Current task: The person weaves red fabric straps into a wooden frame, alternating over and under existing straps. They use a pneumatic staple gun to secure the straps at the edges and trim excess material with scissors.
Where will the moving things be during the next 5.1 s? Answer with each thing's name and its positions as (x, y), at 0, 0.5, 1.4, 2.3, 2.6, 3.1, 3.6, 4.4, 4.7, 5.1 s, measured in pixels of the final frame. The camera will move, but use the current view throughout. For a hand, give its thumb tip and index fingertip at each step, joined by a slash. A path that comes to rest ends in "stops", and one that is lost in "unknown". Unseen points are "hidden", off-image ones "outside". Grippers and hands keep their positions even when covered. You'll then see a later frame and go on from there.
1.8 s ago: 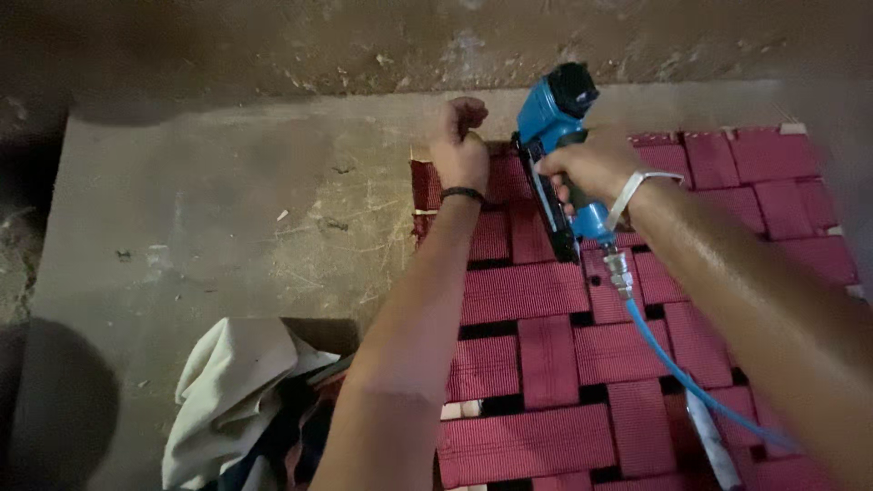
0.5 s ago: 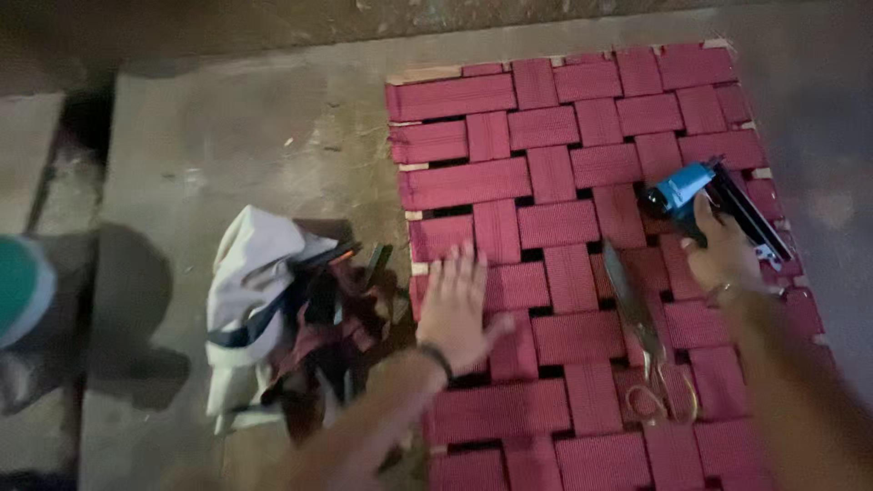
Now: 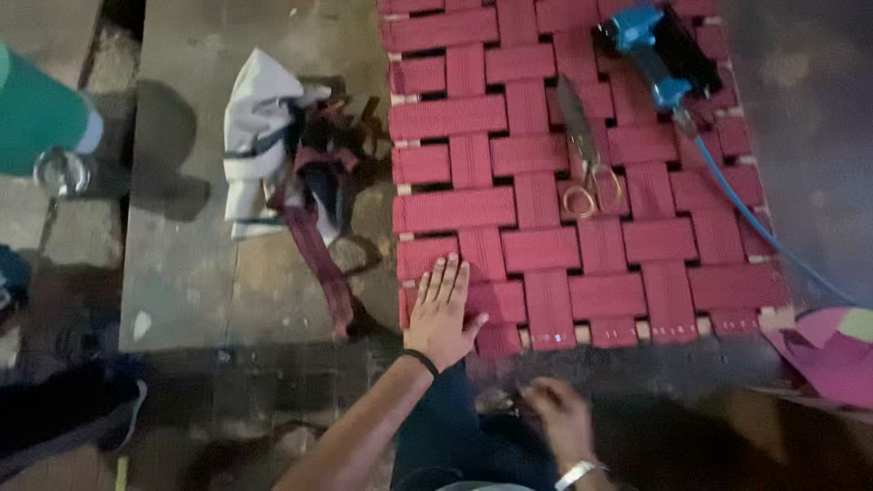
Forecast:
long red webbing strap: (494, 334) (507, 400) (505, 425) (505, 395) (496, 351) (486, 342) (488, 375) (497, 327) (502, 360) (492, 401)
left hand: (479, 316)/(461, 266) (481, 378)/(483, 373) (516, 373)/(523, 380) (508, 424)/(515, 435) (489, 366)/(488, 374) (483, 360)/(490, 353) (489, 315)/(496, 309) (497, 299)/(496, 310) (503, 332)/(509, 345) (498, 408)/(511, 430)
right hand: (532, 388)/(534, 373) (512, 378)/(515, 371) (525, 435)/(534, 420) (536, 335)/(520, 281) (531, 334)/(538, 283) (483, 325)/(500, 342) (489, 349)/(492, 334) (517, 329)/(515, 268) (527, 313)/(506, 264) (509, 279)/(497, 227)

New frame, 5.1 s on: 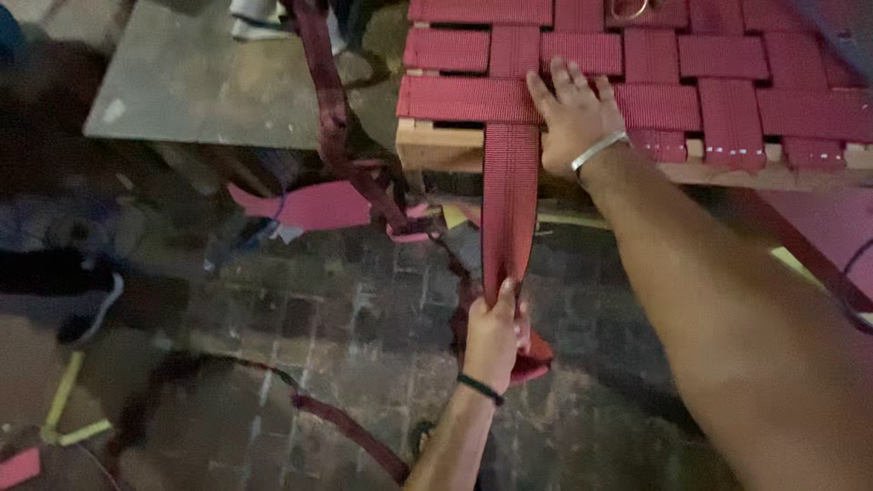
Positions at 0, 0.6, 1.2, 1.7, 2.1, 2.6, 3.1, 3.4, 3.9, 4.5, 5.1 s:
long red webbing strap: (509, 245) (524, 243) (533, 231) (525, 249) (527, 261) (540, 258) (540, 231) (527, 245) (522, 285) (517, 316) (500, 319)
left hand: (514, 276)/(527, 305) (516, 265)/(512, 270) (520, 273)/(518, 250) (553, 203)/(555, 223) (545, 193)/(546, 216) (540, 189)/(545, 217) (541, 205)/(551, 231) (531, 207)/(540, 222) (541, 252)/(537, 274) (526, 284)/(523, 288) (526, 271)/(526, 275)
right hand: (546, 143)/(539, 72) (559, 187)/(569, 104) (528, 220)/(531, 236) (528, 237)/(528, 236) (565, 199)/(570, 108) (572, 158)/(541, 102) (567, 155)/(545, 93) (561, 180)/(545, 100) (535, 147)/(568, 62) outside outside

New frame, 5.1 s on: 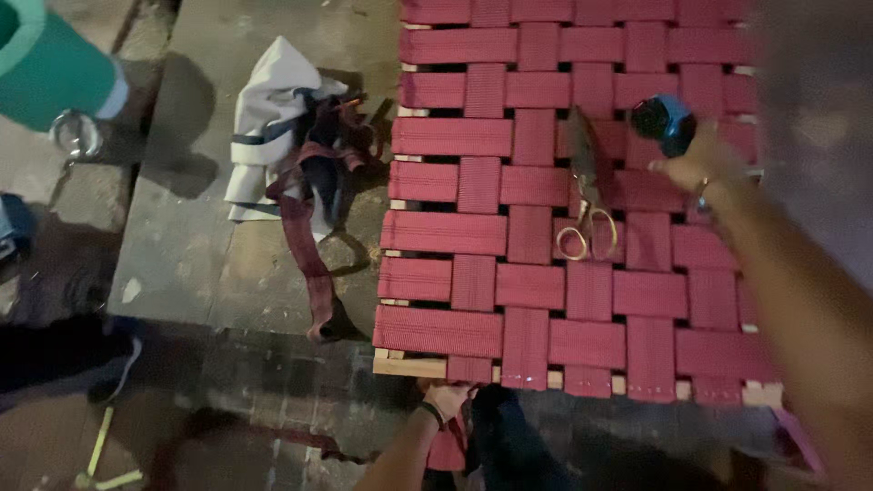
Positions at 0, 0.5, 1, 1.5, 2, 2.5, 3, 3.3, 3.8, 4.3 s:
blue pneumatic staple gun: (675, 134) (607, 426) (516, 439) (534, 447) (526, 444) (523, 439) (508, 440) (504, 439) (573, 459) (605, 434)
long red webbing strap: (453, 426) (480, 420) (480, 427) (483, 430) (484, 434) (482, 440) (485, 445) (489, 448) (484, 437) (474, 410)
left hand: (478, 381)/(479, 379) (496, 376)/(494, 361) (501, 374)/(495, 365) (501, 375)/(499, 365) (504, 377)/(501, 372) (503, 376)/(503, 368) (503, 389)/(505, 383) (504, 393)/(507, 394) (504, 395)/(506, 397) (470, 443)/(477, 409)
right hand: (656, 171)/(704, 136) (574, 431)/(584, 448) (489, 446)/(497, 466) (505, 455)/(509, 462) (498, 451)/(503, 466) (485, 450)/(490, 450) (471, 453)/(478, 468) (463, 456)/(471, 463) (534, 478)/(533, 435) (601, 487)/(577, 437)

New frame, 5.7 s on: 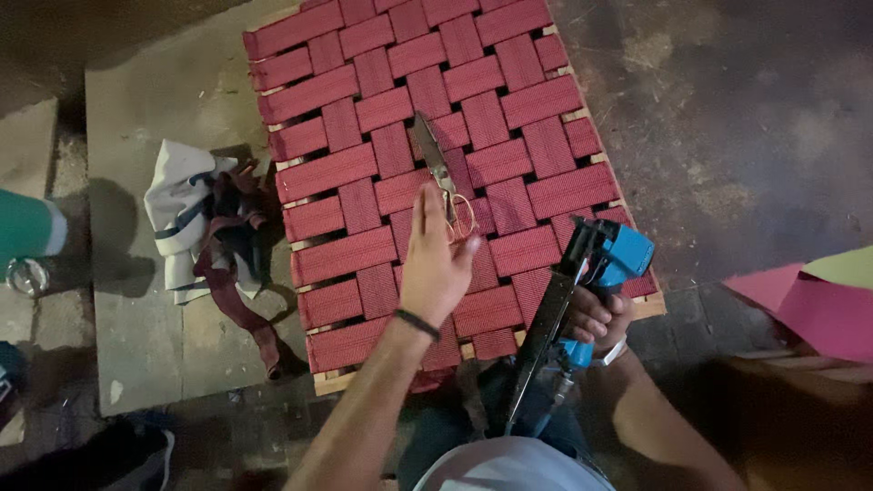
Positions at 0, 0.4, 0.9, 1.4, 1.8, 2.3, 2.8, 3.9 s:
blue pneumatic staple gun: (587, 286) (567, 269) (551, 240) (574, 164) stops
brass-handled scissors: (445, 180) (445, 180) (445, 180) (440, 176) (454, 201) (532, 345) (454, 355) (434, 359)
long red webbing strap: (434, 368) (434, 368) (434, 368) (405, 368) (399, 388) (399, 392) (410, 407) (410, 402)
left hand: (484, 242)/(459, 208) (503, 289)/(528, 296) (491, 275)/(501, 282) (409, 380)/(390, 368) (398, 366)/(397, 358) (404, 380)/(413, 374) (408, 382)/(416, 380) (411, 381)/(419, 379)
right hand: (620, 303)/(594, 292) (591, 284)/(562, 261) (544, 249)/(547, 260) (476, 202)/(470, 173) (451, 219)/(458, 216) (564, 347)/(576, 362) (484, 372)/(499, 360) (465, 383)/(486, 365)

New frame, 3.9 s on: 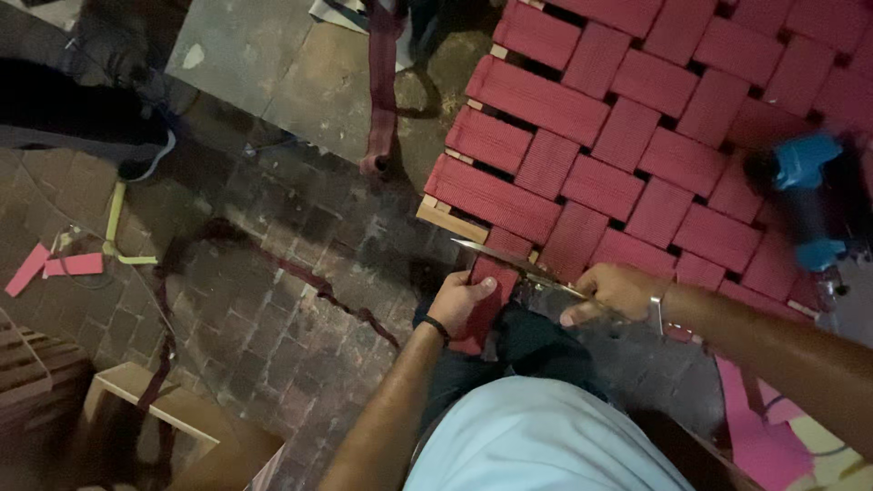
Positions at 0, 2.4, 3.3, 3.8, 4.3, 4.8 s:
brass-handled scissors: (537, 277) (767, 166) stops
long red webbing strap: (486, 297) (563, 66) outside outside outside (595, 9)
right hand: (565, 322)/(585, 317) (520, 312)/(550, 313) (507, 202)/(518, 193) (508, 174)/(524, 167) (515, 168)/(528, 164) (522, 180)/(527, 160)

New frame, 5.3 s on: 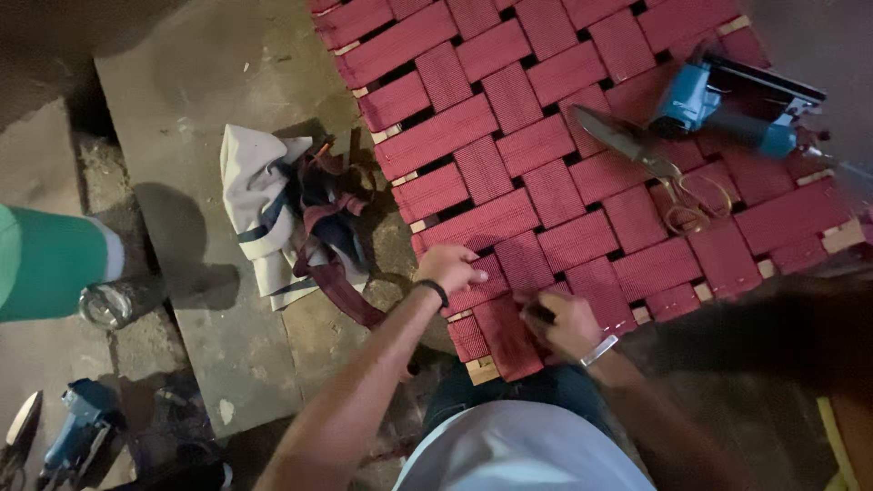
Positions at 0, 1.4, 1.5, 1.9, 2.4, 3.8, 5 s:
long red webbing strap: (507, 334) (448, 235) (448, 238) (436, 242) (434, 244) (440, 246) (412, 145)
left hand: (485, 276)/(476, 257) (432, 173)/(425, 167) (429, 179)/(419, 185) (423, 187)/(414, 190) (425, 199)/(417, 192) (431, 189)/(428, 189) (410, 109)/(410, 98)
right hand: (521, 315)/(518, 295) (449, 211)/(467, 229) (451, 208)/(463, 225) (459, 211)/(460, 211) (452, 208)/(453, 213) (452, 205)/(459, 208) (437, 179)/(439, 167)

